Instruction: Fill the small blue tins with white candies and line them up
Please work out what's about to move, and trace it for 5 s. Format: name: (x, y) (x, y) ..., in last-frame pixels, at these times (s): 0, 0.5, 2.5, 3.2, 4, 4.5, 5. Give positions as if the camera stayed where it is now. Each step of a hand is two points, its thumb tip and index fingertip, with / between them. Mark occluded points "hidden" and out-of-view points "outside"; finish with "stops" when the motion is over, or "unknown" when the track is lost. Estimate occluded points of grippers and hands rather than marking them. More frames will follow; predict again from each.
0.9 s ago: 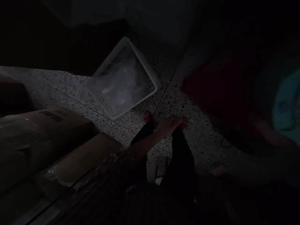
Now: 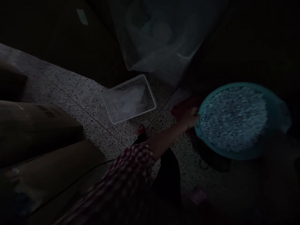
teal basket of white candies: (239, 121) (132, 156) outside outside outside outside outside
left hand: (202, 116)/(202, 112) (103, 161)/(109, 158) outside outside outside outside outside

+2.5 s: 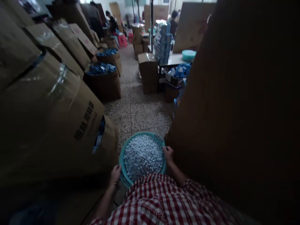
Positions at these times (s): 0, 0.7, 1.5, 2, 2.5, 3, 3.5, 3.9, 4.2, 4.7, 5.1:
teal basket of white candies: (143, 159) (147, 98) (164, 75) (170, 66) (180, 62) (186, 62) (193, 60) (199, 60) (203, 61) (217, 67) (220, 66)
left hand: (121, 163)/(122, 164) (135, 94)/(135, 96) (157, 68)/(155, 71) (163, 60)/(163, 61) (174, 58)/(174, 59) (181, 55)/(180, 57) (189, 54)/(188, 55) (195, 53)/(194, 54) (200, 53)/(199, 54) (215, 59)/(212, 61) (219, 58)/(217, 59)
right hand: (163, 145)/(163, 149) (162, 91)/(161, 96) (177, 69)/(176, 72) (183, 61)/(182, 64) (192, 56)/(191, 59) (198, 57)/(197, 60) (203, 56)/(202, 58) (211, 57)/(209, 59) (216, 59)/(214, 60) (230, 66)/(228, 68) (233, 66)/(231, 68)

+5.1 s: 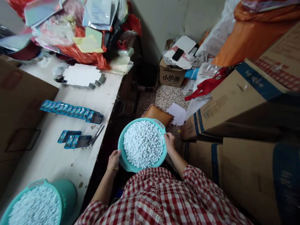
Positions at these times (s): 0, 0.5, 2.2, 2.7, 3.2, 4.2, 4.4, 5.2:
teal basket of white candies: (143, 144) (132, 123) hidden (150, 102) stops
pink stool with brown cushion: (158, 116) (158, 116) (158, 116) (157, 122) (157, 119) (157, 123) hidden hidden
left hand: (122, 150)/(121, 152) (114, 124)/(113, 126) unknown
right hand: (165, 134)/(164, 136) (149, 109)/(148, 111) unknown

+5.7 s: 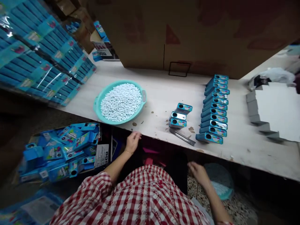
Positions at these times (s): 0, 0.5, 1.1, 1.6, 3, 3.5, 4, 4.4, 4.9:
teal basket of white candies: (120, 103) (120, 103) (120, 103) (123, 103) (154, 149) (153, 147) (151, 151) stops
narrow metal scoop: (182, 137) (182, 137) (178, 134) (147, 91) (179, 156) (181, 156) (150, 161) (154, 155) (155, 150)
small blue tin: hidden hidden hidden hidden hidden hidden hidden (64, 169) (107, 161)
left hand: (141, 132)/(142, 134) (98, 144)/(105, 145) (94, 121)/(97, 121) (102, 98)/(102, 100) (136, 135)/(137, 133) (135, 146)/(135, 140) (88, 165)/(77, 159) (81, 163)/(70, 159) (99, 163)/(100, 155)
right hand: (189, 163)/(189, 167) (186, 131)/(187, 125) (181, 142)/(180, 137) (144, 96)/(147, 98) (170, 155)/(175, 153) (171, 157)/(176, 154) (148, 170)/(150, 165) (156, 166)/(158, 164) (157, 160)/(158, 152)

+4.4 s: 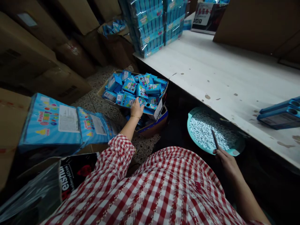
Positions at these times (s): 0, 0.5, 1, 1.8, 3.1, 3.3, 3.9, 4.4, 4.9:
narrow metal scoop: (215, 140) (218, 136) (231, 147) (226, 129) (217, 137) (216, 137) (231, 128) (242, 131) (216, 137)
small blue tin: (133, 102) (171, 115) (188, 133) (207, 120) (203, 126) (208, 126) (213, 123) (209, 119) (206, 125)
left hand: (144, 106)/(139, 97) (168, 110)/(165, 107) (190, 136)/(188, 128) (207, 124)/(208, 117) (207, 123)/(202, 119) (209, 124)/(206, 119) (211, 127)/(215, 120) (208, 124)/(208, 117) (208, 122)/(203, 117)
right hand: (216, 151)/(214, 152) (220, 147)/(218, 140) (238, 154)/(235, 146) (232, 137)/(230, 131) (218, 140)/(216, 138) (215, 139)/(214, 135) (242, 136)/(236, 130) (257, 143)/(251, 139) (215, 137)/(215, 134)

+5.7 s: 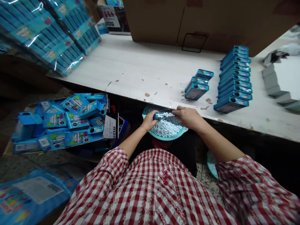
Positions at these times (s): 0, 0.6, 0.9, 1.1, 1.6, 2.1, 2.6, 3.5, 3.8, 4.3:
narrow metal scoop: (168, 114) (179, 119) (172, 123) (170, 122) (169, 115) (168, 113) (196, 119) (172, 126) (168, 125) (182, 125)
small blue tin: (159, 116) (156, 116) (151, 119) (154, 119) (157, 115) (161, 115) (174, 103) (198, 93) stops
small blue tin: hidden hidden hidden hidden hidden hidden hidden hidden (74, 118) (134, 146)
left hand: (159, 120)/(159, 113) (157, 120)/(155, 113) (151, 118)/(148, 113) (154, 118)/(151, 113) (158, 119)/(156, 112) (160, 120)/(160, 113) (177, 105)/(174, 97) (113, 104)/(106, 95) (92, 111)/(86, 101) (134, 138)/(135, 138)
right hand: (176, 117)/(174, 115) (189, 124)/(186, 121) (174, 126)/(173, 123) (171, 124)/(170, 121) (179, 119)/(176, 115) (179, 116)/(176, 116) (203, 126)/(201, 121) (179, 132)/(178, 128) (175, 130)/(174, 126) (189, 129)/(187, 125)

